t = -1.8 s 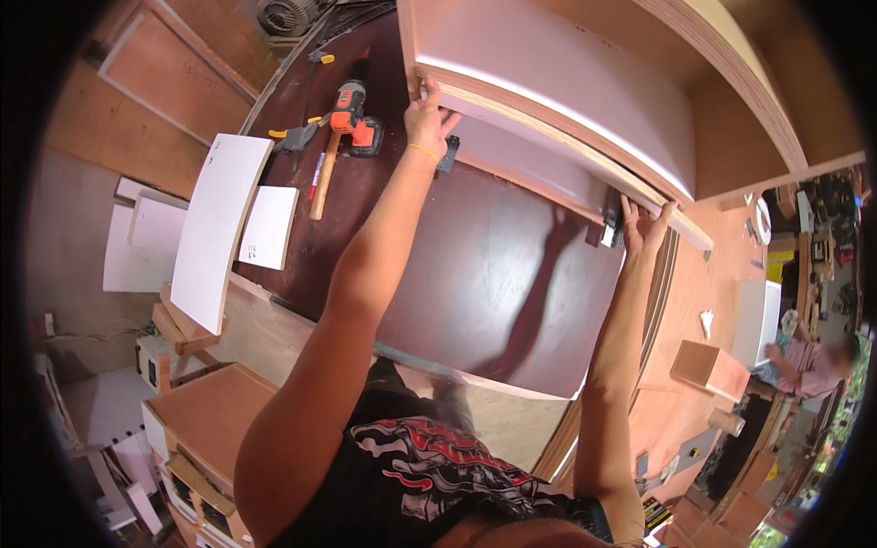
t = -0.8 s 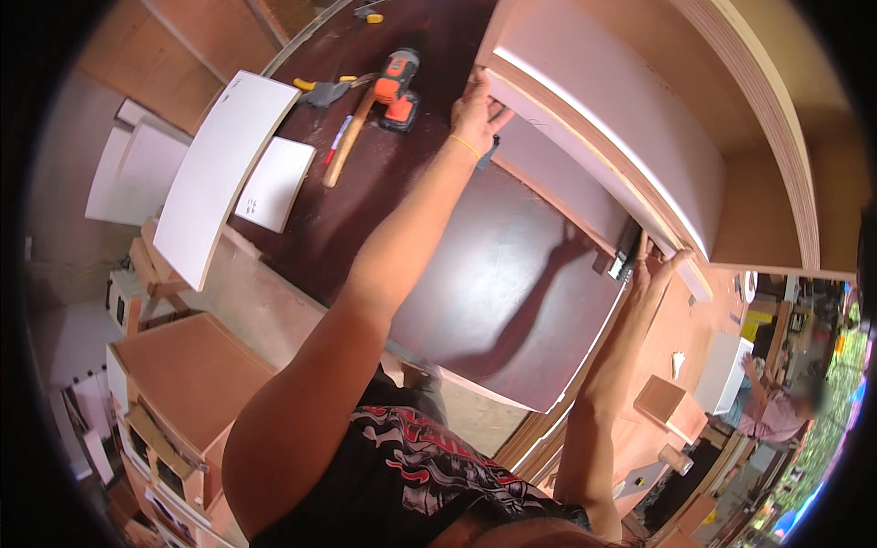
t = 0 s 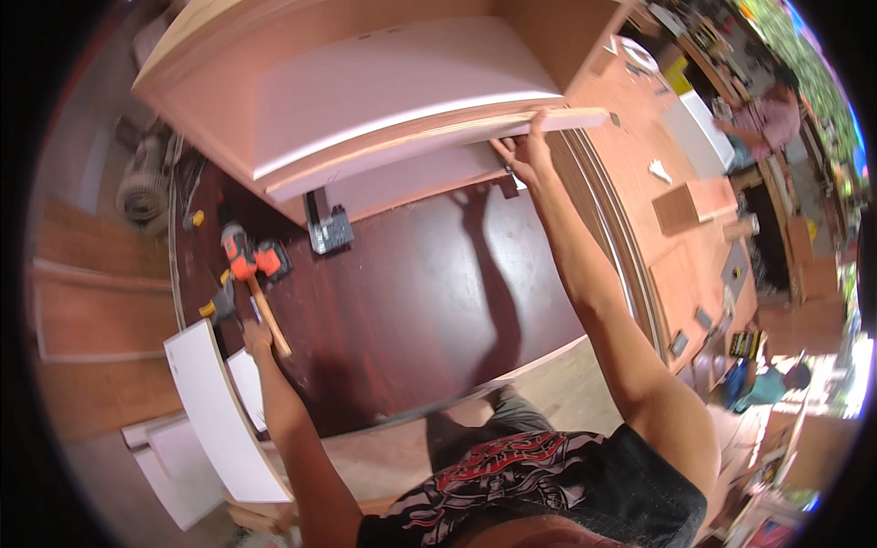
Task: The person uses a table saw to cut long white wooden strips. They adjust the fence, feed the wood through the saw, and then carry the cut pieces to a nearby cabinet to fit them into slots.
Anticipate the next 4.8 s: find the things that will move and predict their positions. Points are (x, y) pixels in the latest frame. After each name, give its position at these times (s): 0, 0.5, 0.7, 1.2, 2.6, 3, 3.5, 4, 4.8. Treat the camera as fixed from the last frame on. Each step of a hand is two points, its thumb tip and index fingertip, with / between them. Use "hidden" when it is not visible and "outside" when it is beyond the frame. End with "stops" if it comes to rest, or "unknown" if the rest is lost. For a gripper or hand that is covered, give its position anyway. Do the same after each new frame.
long white wooden strip: (432, 141) (408, 135) (414, 133) (453, 161) (459, 278) (459, 278) (462, 280) (445, 282) (435, 153)
red marker pen: (256, 311) (247, 323) (250, 330) (371, 374) (497, 386) (305, 408) (389, 352) (401, 328) (345, 200)
left hand: (255, 322)/(247, 326) (257, 322)/(250, 331) (260, 327)/(254, 332) (365, 379)/(367, 379) (465, 380)/(469, 372) (290, 384)/(305, 384) (400, 341)/(401, 345) (408, 301)/(404, 306) (367, 159)/(359, 181)
right hand: (538, 108)/(514, 110) (525, 106)/(500, 113) (527, 107)/(503, 117) (543, 137)/(528, 144) (483, 391)/(488, 406) (499, 380)/(499, 376) (568, 306)/(581, 269) (571, 294)/(578, 274) (580, 153)/(577, 163)

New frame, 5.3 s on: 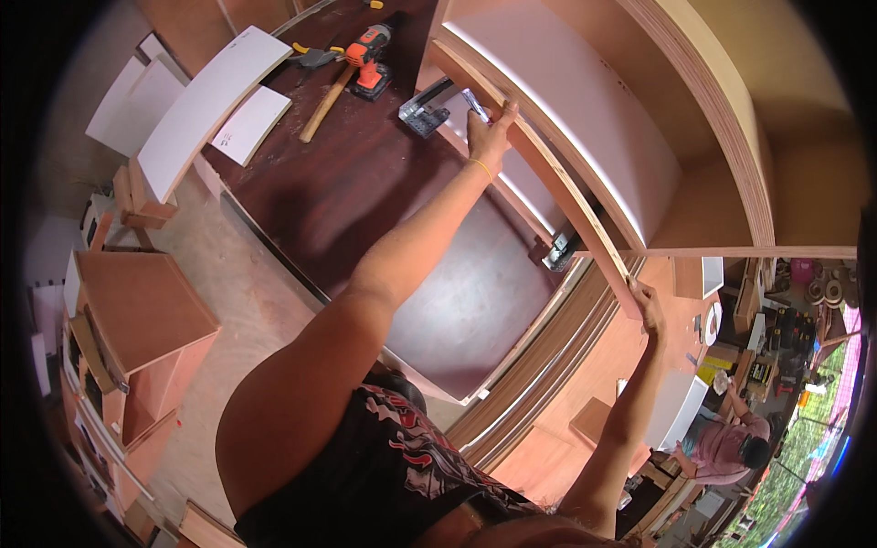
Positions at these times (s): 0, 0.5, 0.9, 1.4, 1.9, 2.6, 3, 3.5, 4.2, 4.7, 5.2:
long white wooden strip: (551, 171) (545, 167) (538, 164) (517, 153) (538, 162) (543, 151) (523, 157) (520, 155) (514, 143) stops
left hand: (518, 102)/(493, 113) (516, 100)/(491, 112) (515, 99)/(490, 107) (506, 97)/(489, 106) (513, 106)/(492, 119) (516, 99)/(493, 113) (507, 98)/(492, 108) (486, 95)/(479, 93) (575, 188)/(584, 197) (582, 186)/(591, 199) (584, 199)/(587, 211)
right hand: (631, 282)/(622, 291) (616, 284)/(626, 288) (620, 279)/(631, 287) (622, 267)/(634, 271) (624, 273)/(636, 275) (627, 271)/(639, 269) (623, 264)/(637, 265) (616, 262)/(631, 270) stops

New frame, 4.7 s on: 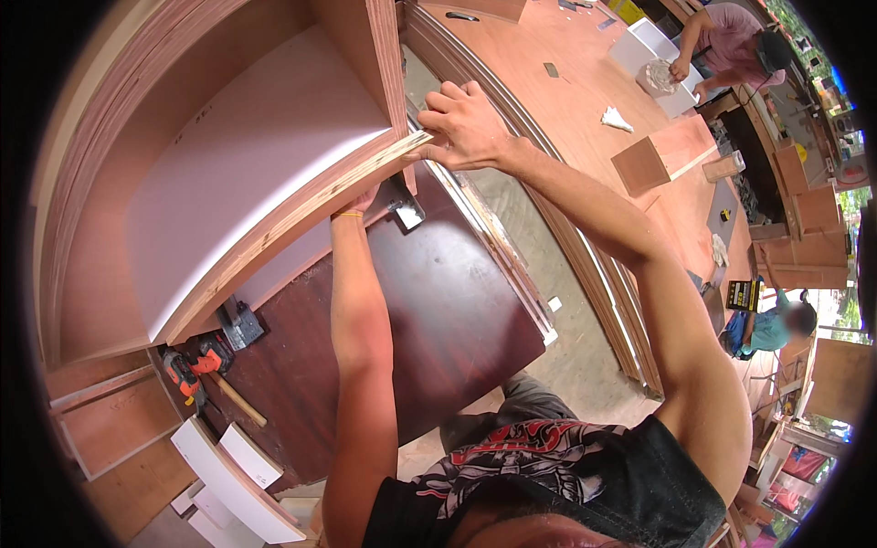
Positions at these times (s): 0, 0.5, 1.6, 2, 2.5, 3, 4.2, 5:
long white wooden strip: (281, 223) (282, 220) (364, 306) (410, 392) (407, 502) (542, 513) (691, 511) outside
red marker pen: hidden hidden (340, 292) (381, 370) (433, 482) (591, 500) hidden outside
red marker cap: hidden hidden hidden hidden (566, 451) (615, 504) hidden hidden
left hand: (333, 157)/(351, 146) (349, 156)/(367, 151) (314, 321)/(326, 297) (355, 403)/(366, 390) (396, 490)/(432, 485) (564, 507)/(591, 496) (678, 519)/(673, 523) outside
right hand: (419, 156)/(437, 130) (420, 157)/(436, 130) (490, 256)/(496, 244) (533, 339)/(552, 312) (559, 460)/(569, 440) (610, 510)/(615, 499) (671, 532)/(668, 530) outside

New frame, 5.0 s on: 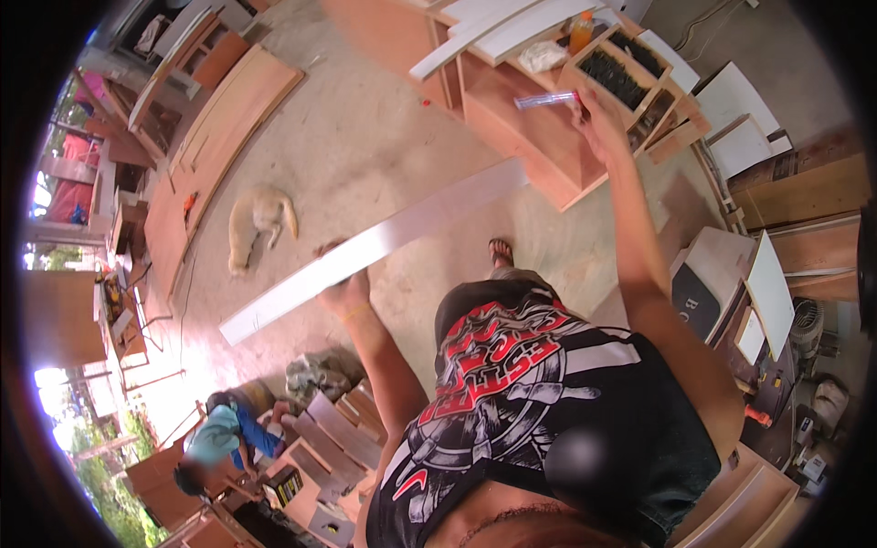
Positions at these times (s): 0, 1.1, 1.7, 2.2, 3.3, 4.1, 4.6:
long white wooden strip: (377, 244) (242, 306) (187, 335) (159, 364) (111, 339) (104, 337) (112, 360)
left hand: (312, 261)/(316, 260) (230, 338)/(228, 331) (189, 337)/(178, 339) (165, 366)/(158, 374) (126, 350)/(122, 350) (105, 339)/(106, 344) (111, 354)/(112, 361)
right hand: (579, 89)/(568, 93) (247, 271)/(251, 265) (180, 306)/(189, 307) (149, 355)/(159, 358) (97, 318)/(96, 316) (103, 307)/(105, 305) (108, 355)/(107, 351)

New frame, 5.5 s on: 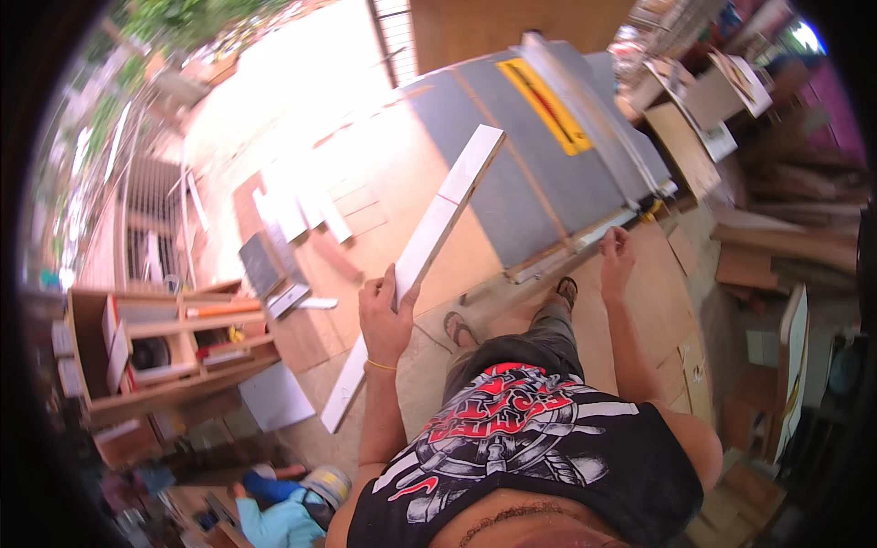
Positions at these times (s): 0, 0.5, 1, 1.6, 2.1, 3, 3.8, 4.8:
long white wooden strip: (414, 267) (484, 181) (488, 179) (483, 187) (498, 179) (513, 170) (518, 159) (522, 154)
metal table saw fence: (592, 116) (592, 116) (592, 116) (592, 116) (604, 125) (622, 122) stops
left hand: (417, 291)/(394, 268) (481, 198)/(475, 172) (470, 206)/(471, 173) (471, 207)/(470, 175) (492, 197)/(490, 166) (507, 183)/(504, 156) (513, 173)/(508, 148) (516, 168)/(516, 143)
right hand: (608, 235)/(608, 231) (652, 210)/(645, 210) (635, 185)/(625, 183) (640, 212)/(635, 209) (632, 235)/(631, 234) (634, 236)/(634, 237) (637, 237)/(636, 236) (648, 241)/(633, 233)

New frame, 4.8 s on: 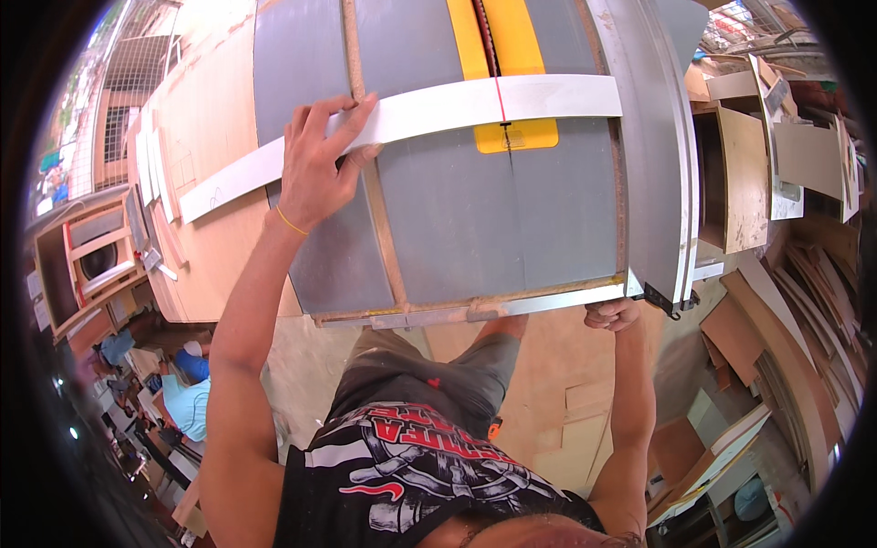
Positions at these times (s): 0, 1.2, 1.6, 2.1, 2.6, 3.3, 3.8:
long white wooden strip: (391, 119) (414, 110) (395, 111) (411, 107) (394, 120) (428, 111) (420, 105)
metal table saw fence: (655, 130) (667, 155) (648, 137) (653, 136) (649, 101) (660, 117) (660, 117)
left hand: (373, 145)/(377, 99) (366, 141)/(371, 95) (356, 146)/(354, 100) (363, 145)/(360, 98) (394, 147)/(382, 98) (375, 143)/(366, 97) (370, 142)/(351, 100)
right hand: (603, 313)/(589, 288) (590, 306)/(596, 303) (572, 310)/(568, 308) (575, 309)/(573, 307) (598, 313)/(596, 304) (618, 250)/(614, 236) (633, 176)/(637, 158)

